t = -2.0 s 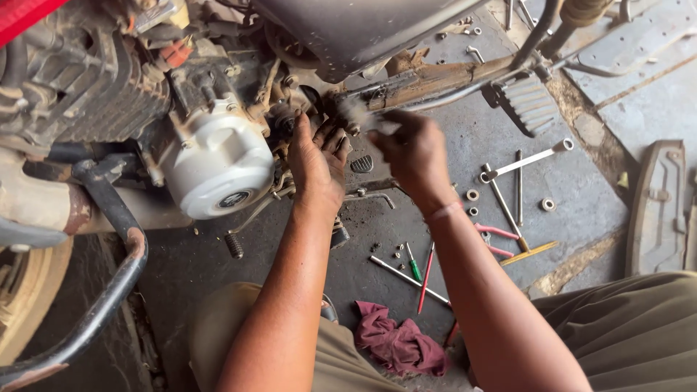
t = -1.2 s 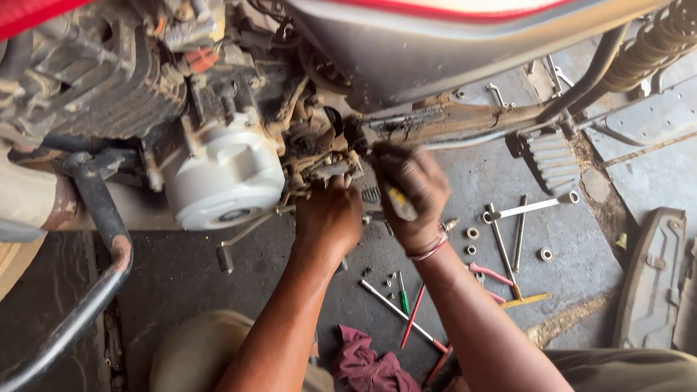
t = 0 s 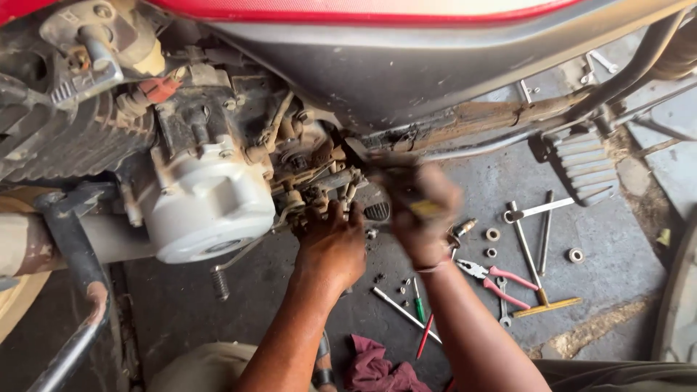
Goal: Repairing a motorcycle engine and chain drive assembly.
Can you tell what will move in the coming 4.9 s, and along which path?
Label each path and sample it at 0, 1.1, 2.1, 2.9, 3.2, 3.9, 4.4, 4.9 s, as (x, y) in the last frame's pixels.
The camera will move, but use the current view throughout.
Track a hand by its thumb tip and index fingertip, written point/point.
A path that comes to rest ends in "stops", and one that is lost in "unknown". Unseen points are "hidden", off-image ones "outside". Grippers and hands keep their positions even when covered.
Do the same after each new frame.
flat metal scraper blade: (396, 185) (466, 116) (445, 128) (446, 130) (450, 137) (408, 143) (426, 135) (428, 138)
left hand: (350, 245)/(352, 199) (355, 249)/(348, 210) (348, 249)/(343, 213) (369, 244)/(345, 206) (372, 243)/(345, 209) stops
right hand: (388, 172)/(397, 176) (480, 106)/(527, 79) (454, 129)/(453, 119) (437, 125)/(437, 122) (440, 125)/(440, 124) (425, 131)/(426, 112) (449, 133)/(445, 129) (451, 122)/(443, 122)

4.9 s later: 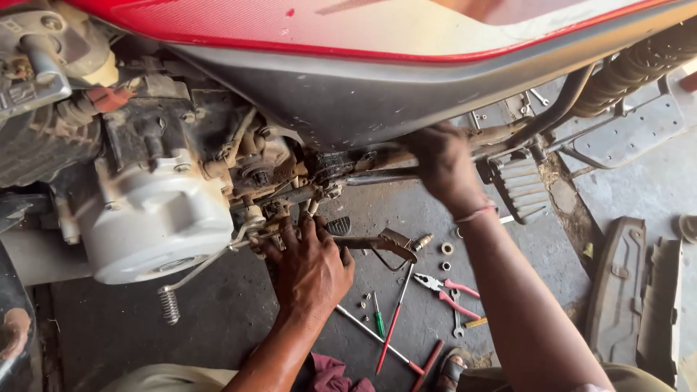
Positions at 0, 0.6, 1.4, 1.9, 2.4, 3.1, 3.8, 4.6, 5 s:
flat metal scraper blade: (392, 146) (376, 142) hidden hidden hidden hidden hidden (406, 143) (510, 137)
left hand: (342, 251)/(314, 221) (345, 246)/(318, 231) (348, 252)/(314, 230) (348, 252)/(315, 229) (351, 253)/(323, 237) (348, 251)/(317, 218) (346, 247)/(319, 225) (346, 247)/(317, 217) (344, 256)/(316, 223)
right hand: (414, 131)/(407, 131) (398, 144)/(386, 132) (398, 138)/(375, 130) (380, 132)/(367, 119) (395, 134)/(384, 128) (402, 139)/(385, 134) (414, 133)/(393, 122) (419, 153)/(400, 143) (501, 147)/(504, 149)

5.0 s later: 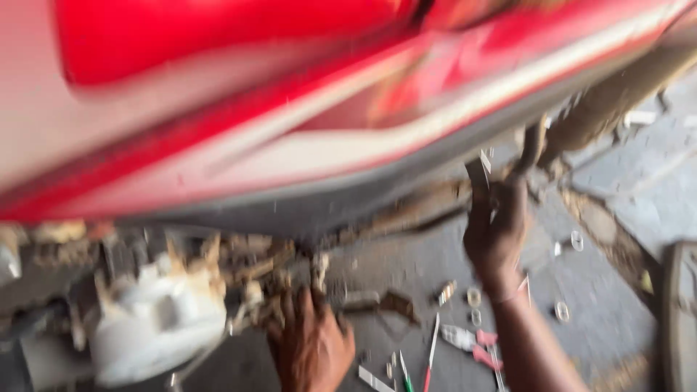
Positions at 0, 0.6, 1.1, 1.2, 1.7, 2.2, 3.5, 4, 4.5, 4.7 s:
flat metal scraper blade: (479, 183) (514, 181) hidden hidden hidden hidden hidden hidden hidden hidden
left hand: (340, 315)/(311, 284) (329, 305)/(317, 283) (331, 307)/(317, 281) (332, 306)/(318, 283) (335, 320)/(319, 288) (352, 319)/(336, 291) (347, 324)/(343, 290) (351, 321)/(341, 288) (361, 321)/(344, 287) (361, 321)/(344, 288)
right hand: (473, 193)/(476, 195) (507, 193)/(511, 193) (458, 216)/(464, 201) (445, 215)/(450, 199) (421, 207)/(412, 197) (427, 206)/(418, 199) (415, 211)/(407, 189) (419, 203)/(408, 182) (384, 226)/(373, 207) (387, 225)/(379, 209)

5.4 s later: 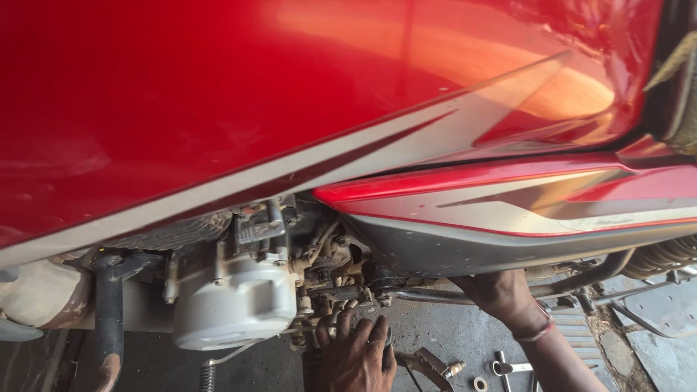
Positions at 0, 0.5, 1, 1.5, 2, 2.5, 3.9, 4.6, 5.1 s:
flat metal scraper blade: hidden hidden hidden (420, 280) (489, 307) (470, 286) (421, 282) (408, 285) (399, 281)
left hand: (390, 352)/(382, 315) (392, 349)/(383, 313) (392, 348)/(382, 312) (397, 347)/(387, 312) (383, 301)/(364, 280) (348, 282)/(363, 275) (351, 282)/(363, 273) (352, 282)/(363, 275) (348, 283)/(364, 279)
right hand: (447, 272)/(449, 250) (442, 271)/(443, 247) (433, 263)/(423, 239) (421, 304)/(423, 286) (482, 299)/(491, 299) (449, 279)/(456, 275) (415, 286)/(414, 282) (415, 324)/(401, 307) (384, 323)/(375, 301)

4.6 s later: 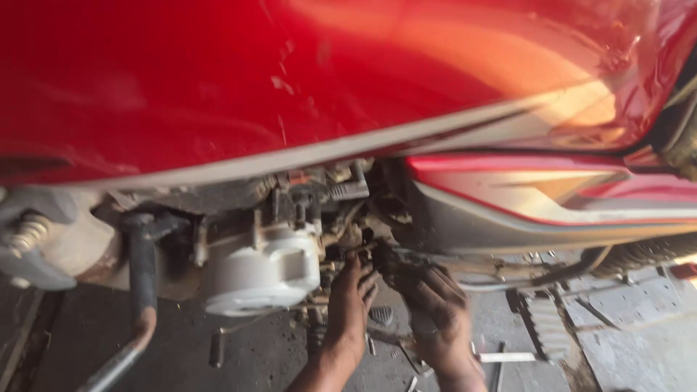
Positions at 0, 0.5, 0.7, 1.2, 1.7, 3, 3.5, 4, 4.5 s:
flat metal scraper blade: (405, 258) (397, 255) (394, 260) (419, 269) (444, 302) (453, 282) (446, 283) (436, 266) (427, 253)
left hand: (348, 260)/(354, 257) (343, 261)/(354, 261) (342, 261)/(358, 261) (344, 261)/(350, 259) (378, 295)/(373, 285) (387, 286)/(387, 265) (389, 283)/(390, 268) (384, 287)/(386, 261) (378, 287)/(377, 257)
right hand: (409, 293)/(398, 277) (382, 291)/(375, 271) (380, 305)/(374, 283) (405, 288)/(397, 273) (433, 288)/(426, 277) (452, 275)/(452, 267) (434, 275)/(436, 271) (421, 260)/(421, 259) (411, 254)/(412, 250)

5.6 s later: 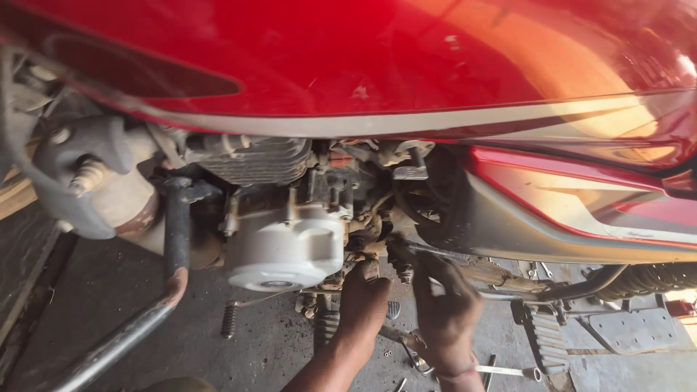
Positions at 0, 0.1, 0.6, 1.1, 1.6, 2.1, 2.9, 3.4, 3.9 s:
flat metal scraper blade: (433, 279) (421, 271) (419, 275) (410, 275) (409, 261) (399, 257) (406, 261) (401, 262) (424, 273)
left hand: (383, 287)/(380, 270) (384, 286)/(382, 262) (384, 288)/(374, 252) (384, 292)/(381, 250) (376, 291)/(378, 256) (369, 296)/(362, 258) (366, 297)/(364, 264) (368, 291)/(362, 263) (375, 295)/(366, 261)
right hand: (418, 266)/(423, 251) (412, 263)/(414, 249) (405, 259)/(401, 246) (401, 258)/(398, 244) (388, 264)/(376, 253) (383, 269)/(362, 261) (381, 278)/(371, 272) (384, 289)/(376, 278) (435, 288)/(432, 276)

